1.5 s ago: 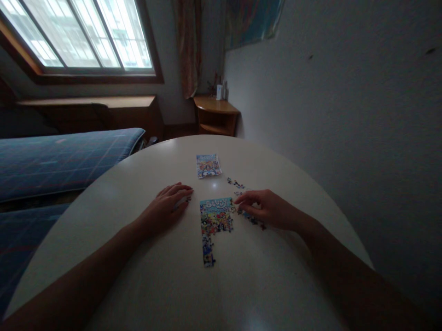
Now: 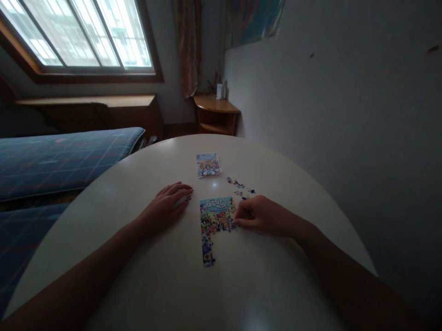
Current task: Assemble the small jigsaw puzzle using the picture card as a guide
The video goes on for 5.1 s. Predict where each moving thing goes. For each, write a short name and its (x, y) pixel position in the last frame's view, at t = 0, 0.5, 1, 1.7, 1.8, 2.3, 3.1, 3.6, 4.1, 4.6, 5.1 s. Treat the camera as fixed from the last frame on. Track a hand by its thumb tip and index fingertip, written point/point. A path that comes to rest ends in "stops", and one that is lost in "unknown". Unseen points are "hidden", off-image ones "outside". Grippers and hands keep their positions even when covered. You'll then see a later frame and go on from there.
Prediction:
yellowish jigsaw piece: (234, 222) (237, 222) (234, 224) (235, 214) (234, 214) (232, 215) (233, 212) stops
right hand: (237, 224)/(237, 225) (240, 225)/(238, 223) (239, 227)/(236, 224) (239, 216)/(238, 214) (237, 216)/(237, 214) (234, 217)/(233, 214) (242, 214)/(234, 215) (241, 198)/(238, 193) (237, 199)/(236, 197) (242, 194)/(235, 179) (238, 191)/(234, 180)

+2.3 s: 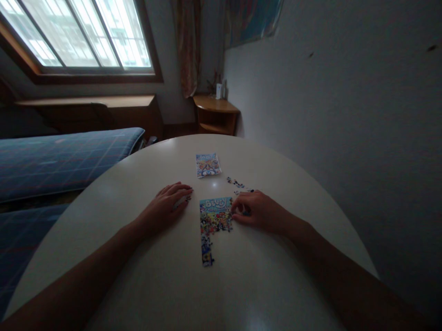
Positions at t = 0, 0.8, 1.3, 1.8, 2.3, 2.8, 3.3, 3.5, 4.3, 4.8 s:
gray-blue jigsaw piece: (229, 179) (229, 179) (229, 179) (229, 179) (229, 179) (229, 179) (235, 189) (237, 190) hidden hidden
left hand: (186, 202)/(192, 192) (185, 202)/(192, 192) (185, 202)/(192, 192) (186, 202)/(193, 192) (186, 202)/(192, 192) (185, 202)/(192, 192) (185, 202)/(192, 193) (185, 202)/(192, 193) (178, 192)/(181, 185) (164, 189)/(167, 183)
right hand: (234, 216)/(233, 214) (242, 213)/(234, 215) (240, 197)/(238, 192) (237, 199)/(236, 196) (242, 194)/(235, 179) (238, 191)/(233, 180) (241, 195)/(235, 192) (242, 195)/(236, 190) (241, 196)/(235, 194) (242, 196)/(237, 194)

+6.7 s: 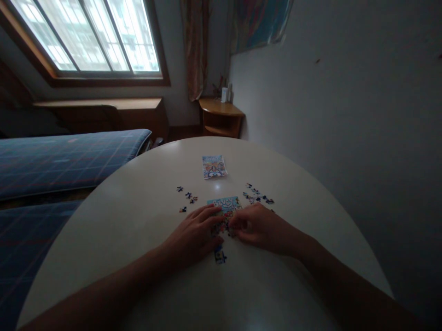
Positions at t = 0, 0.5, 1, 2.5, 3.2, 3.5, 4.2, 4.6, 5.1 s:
left hand: (218, 239)/(226, 218) (218, 238)/(226, 220) (218, 232)/(225, 218) (181, 195)/(183, 184) stops
right hand: (238, 231)/(232, 234) (235, 233)/(232, 231) (233, 233)/(235, 235) (269, 217)/(268, 206) (274, 194)/(272, 194) (273, 198)/(272, 198) (272, 200)/(273, 202) (270, 206)/(269, 207) (275, 203)/(274, 205)

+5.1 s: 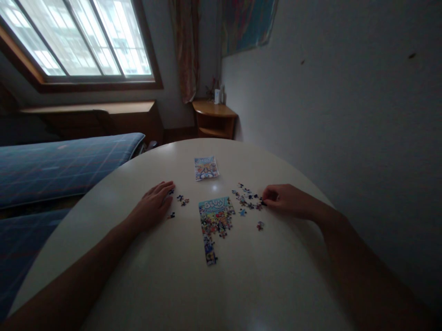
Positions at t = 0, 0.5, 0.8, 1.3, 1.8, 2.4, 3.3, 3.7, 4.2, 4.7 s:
red and blue jigsaw piece: (184, 201) (184, 201) (184, 201) (184, 201) (184, 201) (184, 201) (189, 205) (202, 212) (216, 222) (218, 229)
left hand: (170, 197)/(174, 187) (170, 197)/(174, 187) (171, 197)/(174, 187) (170, 197)/(175, 187) (168, 196)/(173, 193) (178, 200)/(181, 194) (186, 204)/(190, 202) (204, 211)/(201, 215) (216, 225)/(215, 232) (204, 240)/(213, 218)
right hand: (265, 201)/(265, 203) (270, 203)/(266, 205) (269, 204)/(265, 205) (268, 205)/(265, 206) (268, 208)/(264, 208) (265, 204)/(263, 205) (267, 203)/(264, 204) (224, 210)/(224, 210) (218, 222)/(218, 227) (221, 230)/(219, 233)

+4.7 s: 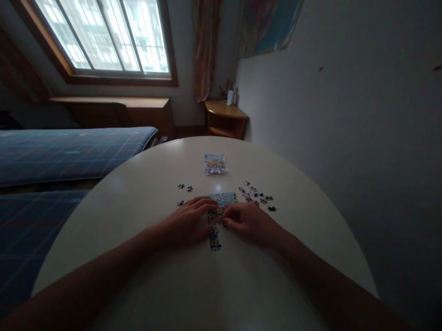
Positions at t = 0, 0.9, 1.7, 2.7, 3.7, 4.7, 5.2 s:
purple patterned jigsaw piece: hidden hidden (255, 204) (255, 204) (256, 205) (238, 208) (237, 207)
right hand: (226, 221)/(224, 224) (223, 226)/(217, 229) (269, 198)/(268, 200) (274, 213)/(272, 212) (259, 210)/(257, 206) (240, 217)/(238, 209) (243, 209)/(235, 209)

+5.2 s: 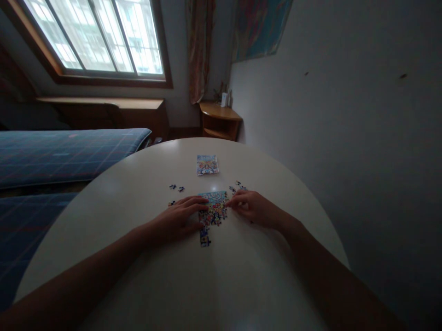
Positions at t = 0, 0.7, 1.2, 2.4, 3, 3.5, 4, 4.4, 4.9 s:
light blue jigsaw piece: (238, 207) (238, 207) (238, 207) (238, 207) (238, 207) (240, 213) (237, 214) (244, 216) (244, 216)
right hand: (233, 207)/(225, 207) (230, 207)/(222, 191) (228, 208)/(220, 196) (247, 199)/(237, 194) (244, 206)/(241, 203) (245, 215)/(242, 211) (243, 218)/(234, 212) (246, 216)/(241, 211) (263, 186)/(261, 185)

